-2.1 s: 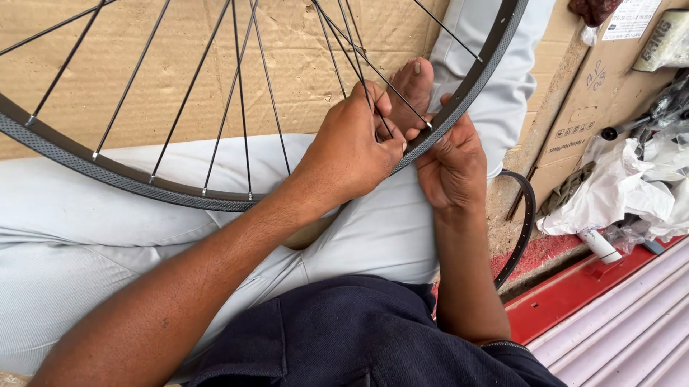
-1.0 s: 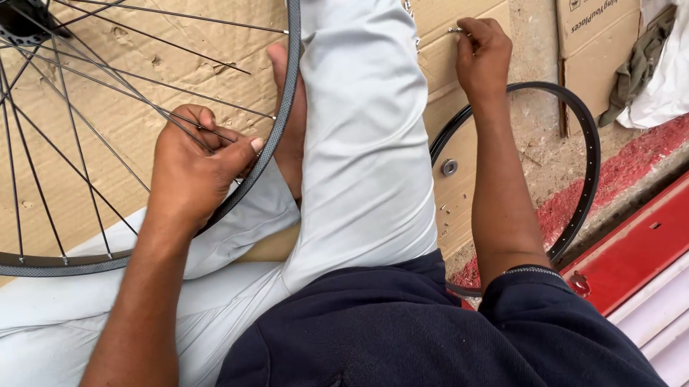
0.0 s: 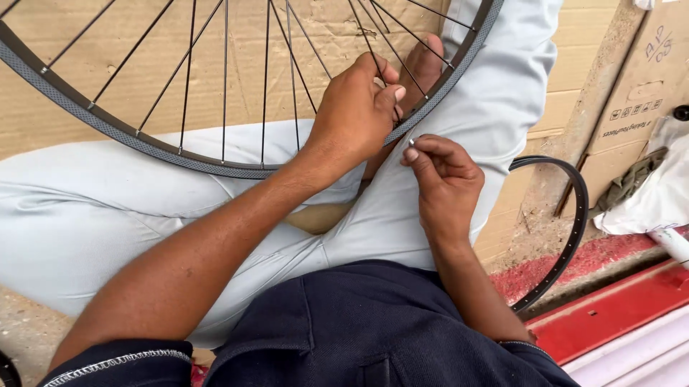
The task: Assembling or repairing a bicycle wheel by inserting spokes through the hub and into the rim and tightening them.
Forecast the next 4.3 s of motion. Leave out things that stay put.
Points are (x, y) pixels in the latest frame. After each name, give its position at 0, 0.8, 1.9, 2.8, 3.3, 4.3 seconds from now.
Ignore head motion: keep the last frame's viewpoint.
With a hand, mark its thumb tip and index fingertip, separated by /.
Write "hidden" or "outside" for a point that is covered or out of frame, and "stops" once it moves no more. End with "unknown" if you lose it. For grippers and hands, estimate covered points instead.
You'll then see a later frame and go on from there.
black spoked bicycle wheel: (242, 38) outside outside outside outside outside
left hand: (398, 87)/(391, 81) (385, 90)/(379, 82) (361, 120)/(359, 106) (366, 126)/(346, 125) (362, 137)/(337, 137) outside
right hand: (407, 152)/(412, 143) (392, 138)/(408, 129) (382, 184)/(383, 121) (582, 91)/(555, 74) (602, 122)/(608, 102) (400, 159)/(384, 153)

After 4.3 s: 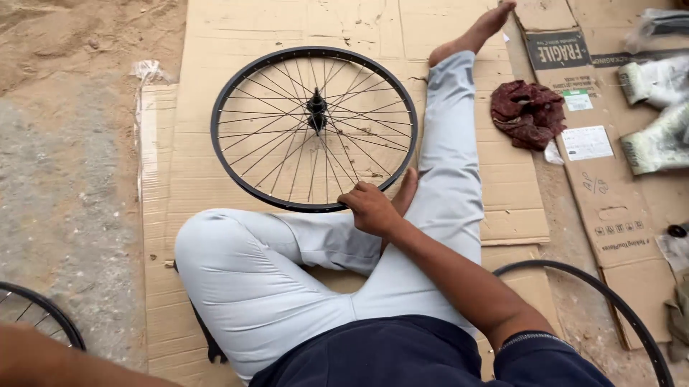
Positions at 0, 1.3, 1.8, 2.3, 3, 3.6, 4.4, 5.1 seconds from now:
black spoked bicycle wheel: (315, 120) (290, 120) (291, 128) (289, 117) (284, 147) (288, 160) (283, 134) (330, 93)
left hand: (54, 222)/(10, 232) (302, 128)/(306, 129) (302, 129)/(307, 129) (319, 146)/(319, 144) (357, 153)/(357, 152) (348, 149)/(343, 145) (365, 155)/(350, 147) (372, 161)/(358, 148)
right hand: (354, 207)/(341, 201) (320, 123)/(328, 116) (304, 113)/(305, 112) (477, 143)/(474, 146) (432, 164)/(429, 156) (372, 170)/(378, 163) (373, 170)/(374, 166) (489, 170)/(487, 163)

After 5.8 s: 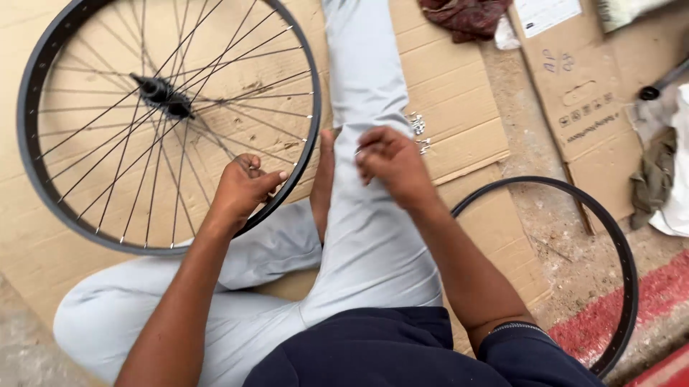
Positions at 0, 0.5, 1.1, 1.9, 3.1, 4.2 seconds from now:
black spoked bicycle wheel: (167, 102) (153, 123) (133, 129) (157, 131) (147, 123) (153, 127)
left hand: (283, 174)/(263, 166) (237, 209)/(233, 206) (258, 182)/(249, 169) (267, 203)/(261, 194) (269, 189)/(262, 199) (263, 196)/(260, 205)
right hand: (361, 156)/(361, 145) (312, 160)/(305, 151) (274, 202)/(274, 199) (277, 209)/(282, 203) (275, 205)/(276, 204) (284, 189)/(284, 181)

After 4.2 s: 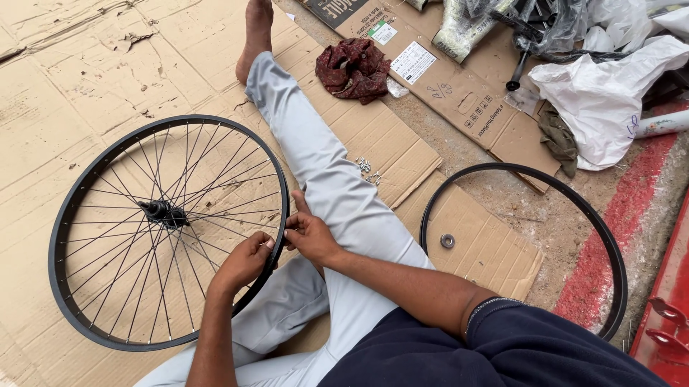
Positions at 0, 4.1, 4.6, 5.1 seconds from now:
bare black bicycle rim: (523, 258) (517, 202) (346, 201) (173, 199)
left hand: (271, 241)/(272, 251) outside (104, 360)/(105, 351) outside
right hand: (286, 231)/(283, 225) (421, 153)/(420, 158) unknown

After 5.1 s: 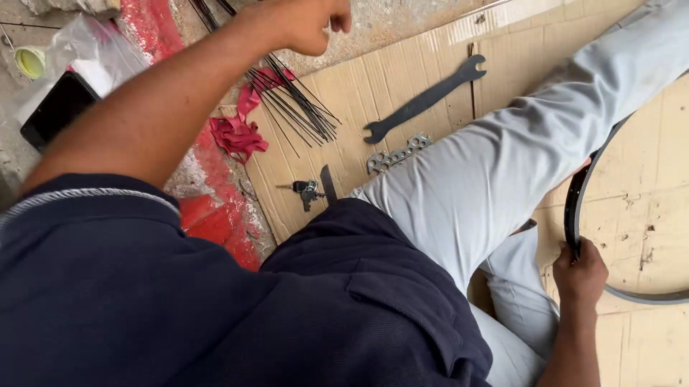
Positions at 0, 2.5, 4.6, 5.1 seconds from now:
bare black bicycle rim: (641, 204) (653, 145) stops
black hub with a bunch of loose spokes: (253, 59) (571, 162) (603, 166) (601, 167)
left hand: (311, 53)/(341, 34) (593, 112)/(596, 106) (637, 138)/(620, 137) (627, 142)/(613, 139)
right hand: (570, 243)/(575, 249) (637, 147)/(617, 145) (670, 175)/(666, 176) (649, 172)/(653, 167)

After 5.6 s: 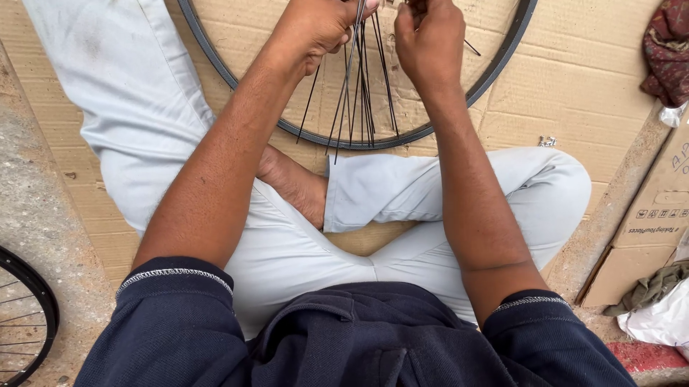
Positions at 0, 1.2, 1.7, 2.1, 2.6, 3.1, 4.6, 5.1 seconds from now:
bare black bicycle rim: (355, 32) (355, 32) (355, 32) (349, 23) (379, 70) (335, 125) (307, 75) outside
black hub with a bunch of loose spokes: (361, 38) (367, 17) (372, 18) (361, 8) (382, 69) (378, 111) (366, 76) (384, 9)
left hand: (373, 1)/(367, 17) (359, 13)/(342, 11) (371, 107)/(395, 62) (392, 109)/(414, 85) (404, 75)/(420, 58) (408, 89)/(415, 85) (393, 74)/(404, 93) (404, 26)/(407, 43)
right hand: (407, 5)/(410, 17) (369, 80)/(373, 53) (459, 95)/(479, 123) (485, 54)/(481, 61) (564, 43)/(543, 78) (616, 102)/(596, 108) unknown

